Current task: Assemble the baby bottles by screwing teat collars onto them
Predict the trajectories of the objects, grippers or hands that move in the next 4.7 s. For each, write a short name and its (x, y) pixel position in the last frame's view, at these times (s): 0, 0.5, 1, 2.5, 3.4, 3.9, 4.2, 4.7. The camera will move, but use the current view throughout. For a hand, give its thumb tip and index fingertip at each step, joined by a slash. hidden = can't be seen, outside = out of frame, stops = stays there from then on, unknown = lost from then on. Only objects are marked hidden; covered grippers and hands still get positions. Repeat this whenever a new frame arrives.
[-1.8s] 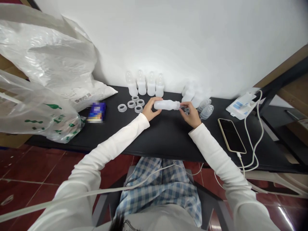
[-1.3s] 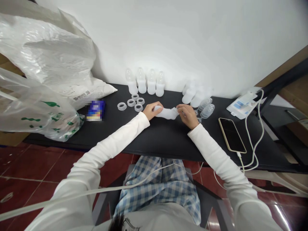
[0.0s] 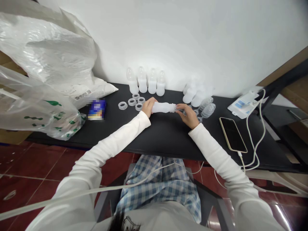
frosted baby bottle: (162, 108) (162, 109) (162, 108) (165, 108) (163, 104) (161, 99) (167, 107) (168, 112)
collar with clear teat: (174, 108) (174, 110) (173, 109) (178, 111) (176, 104) (173, 97) (179, 108) (180, 111)
clear dome cap: hidden hidden hidden hidden (207, 102) (220, 100) (190, 107) (185, 111)
left hand: (156, 96)/(157, 105) (154, 95)/(157, 105) (153, 95)/(156, 105) (166, 115)/(165, 102) (158, 105)/(161, 101) (161, 103)/(156, 94) (167, 113)/(165, 100) (172, 112)/(165, 112)
right hand: (176, 111)/(176, 109) (178, 111)/(174, 113) (175, 112)/(173, 109) (176, 113)/(177, 111) (195, 99)/(195, 100) (215, 94)/(213, 97) (188, 105)/(189, 103) (188, 105)/(182, 107)

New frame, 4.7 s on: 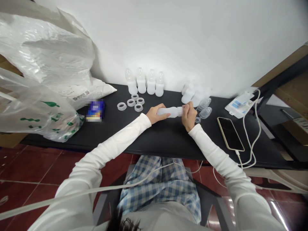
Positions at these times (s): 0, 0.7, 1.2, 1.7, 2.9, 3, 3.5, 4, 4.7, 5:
frosted baby bottle: (167, 112) (154, 92) (148, 91) stops
collar with clear teat: (179, 112) (164, 89) (150, 82) (146, 83) stops
clear dome cap: (184, 111) (167, 87) (150, 77) (146, 78) stops
translucent collar ring: (135, 97) hidden hidden (135, 97) (170, 106) (171, 107) (172, 110) stops
clear silicone teat: hidden hidden hidden (183, 109) (176, 109) (175, 109) (173, 110) (170, 112) stops
left hand: (172, 113)/(165, 113) (157, 98)/(151, 89) (150, 93)/(145, 91) (141, 97)/(140, 95) (169, 105)/(168, 103) (170, 106)/(169, 103) (173, 110)/(171, 107) (171, 111)/(170, 108) (171, 112)/(167, 109) (171, 113)/(166, 110)
right hand: (187, 105)/(181, 108) (182, 105)/(182, 104) (182, 109)/(184, 111) (183, 113)/(182, 103) (176, 107)/(177, 105) (176, 107)/(177, 105) (173, 108)/(176, 108) (171, 109)/(171, 111) stops

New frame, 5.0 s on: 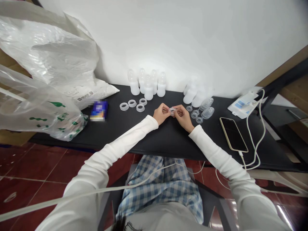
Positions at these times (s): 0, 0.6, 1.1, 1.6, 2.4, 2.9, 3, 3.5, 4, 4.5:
frosted baby bottle: (189, 96) (189, 96) (189, 96) (189, 96) (169, 103) (165, 105) (165, 106) (165, 106) (165, 106) (171, 110)
translucent collar ring: (172, 112) (172, 110) (172, 110) (189, 105) (185, 101) (176, 107) (176, 107) (176, 109) (176, 109) (182, 111)
clear silicone teat: (172, 111) (172, 109) (175, 106) (193, 104) (189, 102) (181, 107) (181, 108) (181, 111) (180, 110) (185, 111)
left hand: (172, 113)/(168, 110) (171, 111)/(167, 109) (172, 110)/(169, 108) (183, 101)/(180, 96) (167, 102)/(164, 97) (165, 101)/(161, 102) (164, 100)/(160, 104) (166, 102)/(162, 101) (165, 100)/(163, 102) (167, 114)/(172, 111)
right hand: (172, 111)/(173, 109) (171, 112)/(172, 108) (176, 109)/(177, 102) (192, 100)/(193, 104) (188, 102)/(189, 100) (179, 110)/(179, 108) (179, 110)/(179, 111) (179, 108)/(178, 112) (173, 114)/(175, 105) (184, 105)/(180, 115)

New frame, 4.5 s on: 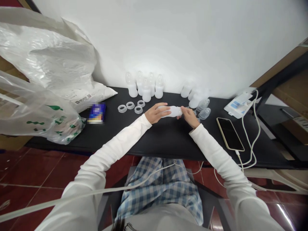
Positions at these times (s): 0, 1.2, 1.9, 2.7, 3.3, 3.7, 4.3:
frosted baby bottle: (168, 111) (162, 104) (166, 112) (166, 110) (130, 85) (134, 92) (136, 94)
translucent collar ring: (179, 112) (173, 104) (178, 113) (177, 111) (128, 75) (133, 85) (133, 85)
clear silicone teat: (182, 112) (179, 103) (182, 113) (181, 112) (127, 69) (132, 81) (132, 80)
clear dome cap: (204, 103) (209, 102) (184, 114) (182, 112) (127, 68) (132, 80) (132, 80)
left hand: (164, 115)/(170, 113) (161, 106)/(158, 101) (168, 104)/(163, 112) (167, 115)/(167, 106) (134, 88)/(126, 84) (137, 96)/(132, 92) (150, 108)/(146, 104)
right hand: (181, 106)/(178, 116) (204, 100)/(206, 95) (178, 113)/(178, 111) (185, 104)/(183, 111) (184, 108)/(183, 109) (184, 109)/(184, 108) (184, 109)/(184, 106)

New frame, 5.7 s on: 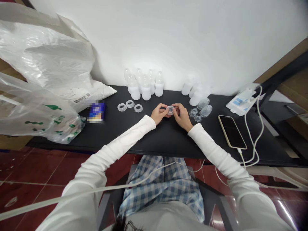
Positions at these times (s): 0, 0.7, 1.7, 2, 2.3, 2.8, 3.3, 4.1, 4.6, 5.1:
frosted baby bottle: (186, 89) (186, 89) (186, 89) (186, 89) (186, 89) (186, 89) (188, 87) (162, 105) (161, 110) (165, 112)
translucent collar ring: (170, 110) (170, 111) (172, 111) (172, 111) (170, 111) (177, 108) (188, 104) (176, 105) (172, 110) (176, 117)
clear silicone teat: (171, 110) (170, 111) (172, 110) (172, 110) (170, 110) (180, 104) (192, 104) (181, 105) (177, 111) (180, 118)
left hand: (172, 108)/(167, 108) (172, 110)/(167, 110) (173, 113)/(169, 108) (173, 112)/(168, 109) (172, 111)/(167, 109) (176, 107)/(174, 102) (190, 89)/(186, 84) (166, 108)/(162, 94) (160, 99)/(158, 109) (168, 107)/(165, 106)
right hand: (172, 108)/(171, 107) (170, 109)/(173, 111) (170, 110)/(177, 111) (170, 110)/(176, 111) (170, 110)/(175, 111) (179, 104)/(179, 105) (193, 99)/(193, 104) (179, 107)/(179, 103) (175, 113)/(173, 115) (176, 109)/(175, 113)

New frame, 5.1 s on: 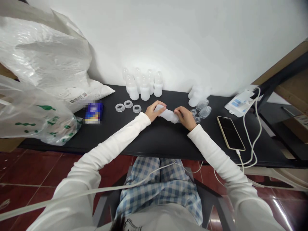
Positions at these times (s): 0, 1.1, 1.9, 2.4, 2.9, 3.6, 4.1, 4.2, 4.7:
frosted baby bottle: (164, 113) (164, 111) (167, 111) (163, 107) (162, 106) (164, 116) (165, 114) (166, 112) (158, 99)
translucent collar ring: (175, 118) (177, 111) (178, 111) (175, 105) (174, 104) (177, 113) (177, 110) (177, 110) (166, 94)
clear silicone teat: (179, 119) (181, 112) (182, 113) (180, 104) (179, 103) (182, 113) (182, 109) (181, 109) (169, 91)
clear dome cap: (203, 104) (203, 104) (203, 104) (205, 103) (195, 102) (185, 113) (183, 109) (182, 109) (170, 91)
left hand: (167, 108)/(164, 107) (166, 115)/(166, 105) (165, 113)/(167, 112) (165, 113)/(162, 104) (163, 108)/(160, 102) (167, 105)/(168, 118) (168, 102)/(169, 112) (171, 112)/(168, 108) (162, 104)/(156, 96)
right hand: (175, 110)/(174, 113) (176, 111)/(174, 109) (178, 109)/(181, 119) (202, 103)/(207, 100) (201, 100)/(197, 96) (179, 112)/(181, 108) (180, 106)/(179, 107) (181, 104)/(181, 108) (182, 101)/(184, 103)

